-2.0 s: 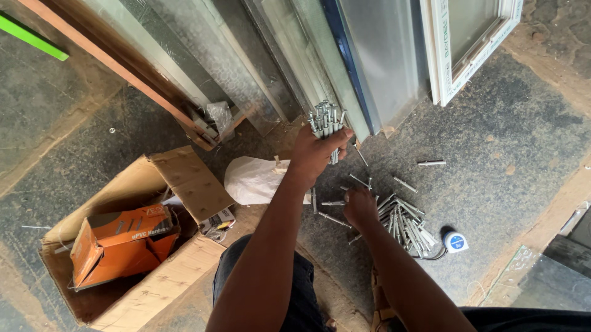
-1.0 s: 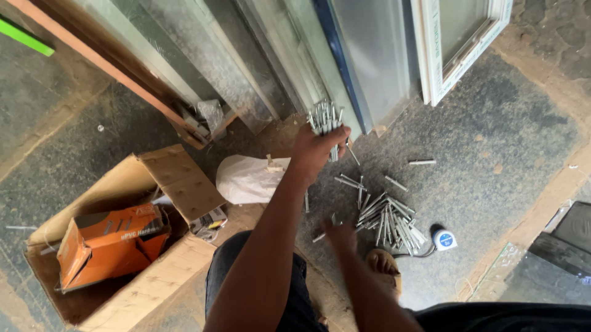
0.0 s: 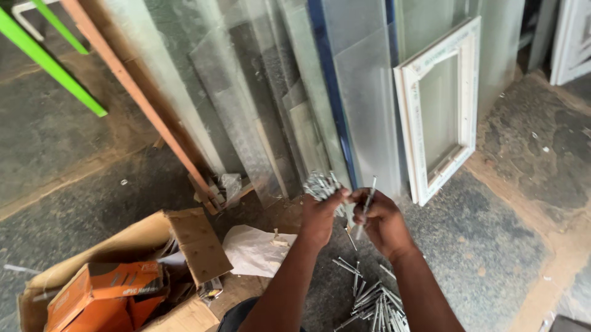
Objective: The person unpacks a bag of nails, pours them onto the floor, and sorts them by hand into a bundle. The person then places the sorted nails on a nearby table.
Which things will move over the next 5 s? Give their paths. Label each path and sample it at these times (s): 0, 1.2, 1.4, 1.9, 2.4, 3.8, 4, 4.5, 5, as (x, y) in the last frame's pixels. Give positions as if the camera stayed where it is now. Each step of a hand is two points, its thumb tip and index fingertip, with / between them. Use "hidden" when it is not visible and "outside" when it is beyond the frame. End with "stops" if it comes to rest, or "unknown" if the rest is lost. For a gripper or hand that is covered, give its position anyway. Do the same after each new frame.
bundle of silver nails: (324, 189) (340, 196) (339, 196) (340, 196) (352, 200) (343, 207) (342, 203) (359, 212) (330, 199)
silver sleeved nail: (368, 205) (378, 193) (385, 194) (374, 203) (384, 192) hidden hidden hidden hidden
silver sleeved nail: (350, 266) (350, 266) (350, 266) (350, 266) (350, 266) (348, 265) (353, 268) (371, 221) hidden
silver sleeved nail: hidden hidden hidden hidden hidden hidden (353, 262) (353, 262) (344, 286)
left hand: (343, 193)/(339, 188) (361, 201)/(359, 192) (360, 199)/(354, 186) (362, 206)/(360, 194) (374, 209)/(376, 199) (363, 216)/(360, 208) (361, 211)/(359, 204) (372, 227)/(374, 222) (348, 207)/(347, 207)
right hand: (365, 210)/(353, 197) (379, 207)/(381, 197) (382, 207)/(382, 196) (363, 210)/(366, 212) (387, 211)/(393, 198) (357, 274)/(355, 270) (365, 268)/(362, 265) (379, 217)/(374, 215) (362, 271)/(357, 259)

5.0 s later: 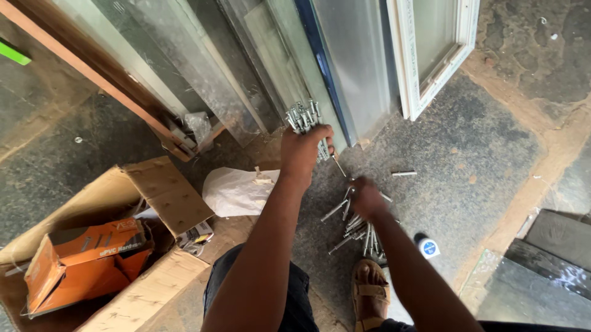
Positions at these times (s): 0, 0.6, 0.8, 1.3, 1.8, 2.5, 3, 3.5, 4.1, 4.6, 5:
bundle of silver nails: (307, 123) (302, 127) (315, 130) (327, 132) (312, 118) (337, 130) (303, 178) (271, 223) (337, 150) (339, 145) (335, 139)
silver sleeved nail: (334, 210) (331, 127) (338, 112) (345, 121) hidden hidden hidden hidden hidden hidden hidden
left hand: (328, 129)/(327, 130) (322, 135)/(318, 126) (333, 141)/(332, 125) (343, 144)/(339, 133) (334, 124)/(331, 115) (343, 137)/(338, 119) (291, 236)/(287, 216) (296, 220)/(289, 203) (358, 158)/(353, 155) (356, 156)/(352, 152) (352, 149)/(352, 147)
right hand: (352, 193)/(346, 183) (341, 125)/(337, 120) (339, 119)/(330, 109) (345, 122)/(341, 118) (341, 126)/(336, 105) (315, 143)/(325, 114) (238, 226)/(240, 219) (256, 195)/(247, 183) (374, 254)/(402, 232) (363, 223)/(369, 208) (384, 204)/(384, 201)

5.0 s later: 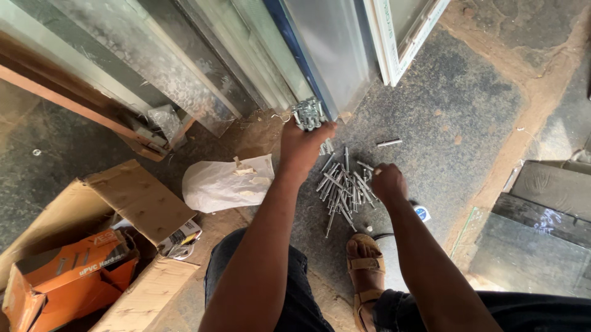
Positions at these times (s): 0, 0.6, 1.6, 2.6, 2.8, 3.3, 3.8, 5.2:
bundle of silver nails: (311, 117) (291, 116) (275, 116) (269, 119) (267, 119) (277, 120) (291, 116) (267, 113)
thin dark bare nail: (367, 167) (381, 130) outside (300, 234) (295, 233) stops
silver sleeved nail: hidden hidden hidden hidden hidden (337, 184) (338, 145) hidden
left hand: (330, 126)/(330, 124) (313, 122)/(312, 120) (296, 114)/(293, 109) (293, 119)/(289, 118) (292, 121)/(289, 119) (301, 125)/(298, 123) (313, 120)/(312, 118) (290, 118)/(287, 116)
right hand: (371, 176)/(371, 172) (377, 122)/(373, 118) (570, 54)/(587, 21) (294, 229)/(300, 224) (288, 220)/(301, 225) (334, 188)/(337, 182) (348, 138)/(344, 132) (299, 175)/(304, 179)

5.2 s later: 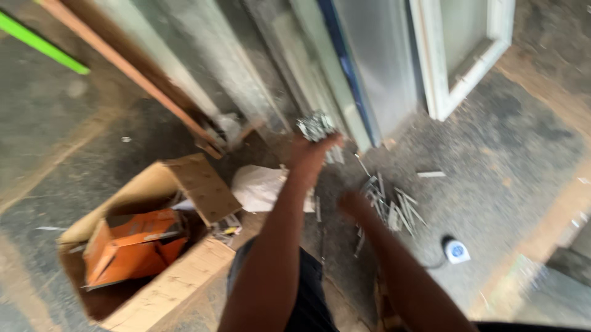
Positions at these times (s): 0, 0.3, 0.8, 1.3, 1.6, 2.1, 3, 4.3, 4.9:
bundle of silver nails: (319, 130) (321, 132) (310, 134) (315, 132) (324, 133) (348, 147) (337, 138) (341, 129) (355, 126)
silver sleeved nail: hidden hidden hidden (378, 207) (383, 202) (366, 141) hidden hidden hidden
silver sleeved nail: hidden hidden hidden hidden hidden hidden hidden (383, 238) (368, 149)
left hand: (339, 136)/(336, 135) (338, 138)/(336, 133) (330, 140)/(327, 134) (335, 138)/(331, 133) (343, 138)/(340, 133) (364, 160)/(362, 151) (352, 150)/(351, 141) (360, 138)/(357, 130) (373, 141)/(369, 126)
right hand: (337, 192)/(342, 197) (322, 227)/(330, 230) (345, 206)/(351, 208) (374, 209)/(377, 206) (377, 193)/(378, 195) (368, 145)/(364, 143) (376, 209)/(381, 206) (377, 224)/(382, 225) (374, 129)/(372, 128)

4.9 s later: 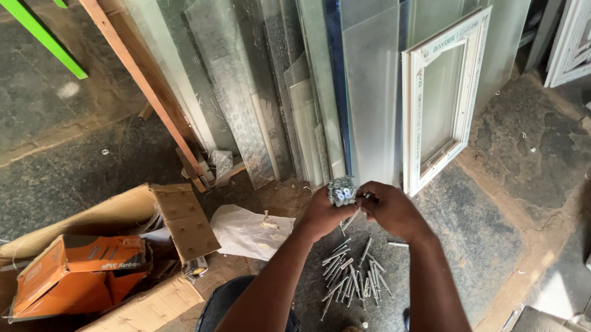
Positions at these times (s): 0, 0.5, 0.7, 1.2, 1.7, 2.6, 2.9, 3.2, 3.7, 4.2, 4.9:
bundle of silver nails: (343, 192) (343, 188) (353, 191) (353, 194) (359, 204) (342, 194) (336, 197) (332, 191) (345, 196) (333, 186) (321, 190)
silver sleeved nail: (353, 215) (356, 186) hidden hidden hidden hidden hidden hidden hidden hidden hidden
silver sleeved nail: (366, 250) (366, 250) (366, 250) (366, 250) (366, 250) (366, 250) (367, 241) (367, 232) (361, 199) hidden hidden
left hand: (357, 209)/(355, 194) (359, 205)/(358, 187) (367, 211)/(365, 194) (373, 212)/(370, 200) (375, 220)/(372, 199) (361, 210)/(359, 204) (353, 211)/(349, 202) (350, 205)/(348, 198) (357, 210)/(354, 195) (349, 197)/(344, 187) (337, 201)/(335, 194)
right hand: (361, 199)/(359, 197) (359, 187)/(354, 168) (370, 187)/(367, 167) (412, 209)/(378, 186) (395, 196)/(363, 180) (372, 261)/(367, 253) (366, 270)/(361, 262) (371, 230)/(368, 227) (364, 208)/(360, 197) (345, 244)/(342, 239) (340, 257)/(348, 253)

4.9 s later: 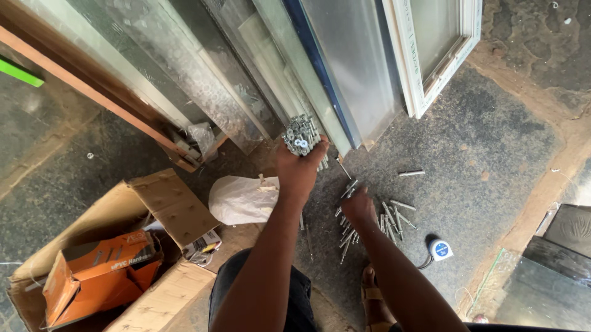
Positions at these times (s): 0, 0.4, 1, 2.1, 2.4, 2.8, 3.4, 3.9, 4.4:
bundle of silver nails: (303, 137) (306, 141) (296, 129) (321, 136) (309, 133) (310, 137) (300, 138) (303, 135) (307, 135)
silver sleeved nail: (350, 189) (350, 188) (338, 125) (339, 130) hidden hidden hidden hidden hidden
silver sleeved nail: hidden hidden hidden hidden hidden hidden (352, 201) (347, 153) (329, 132)
left hand: (324, 145)/(320, 138) (327, 150)/(324, 142) (317, 138)/(312, 127) (342, 151)/(337, 130) (335, 145)/(329, 133) (332, 147)/(325, 136) (322, 146)/(317, 130) (323, 147)/(320, 129) (326, 144)/(323, 128)
right hand: (350, 198)/(358, 192) (345, 189)/(350, 189) (321, 136)/(321, 131) (344, 126)/(345, 119) (361, 156)/(360, 155) (349, 210)/(360, 210) (348, 210)/(356, 208) (349, 161)/(343, 157) (333, 138)/(327, 127)

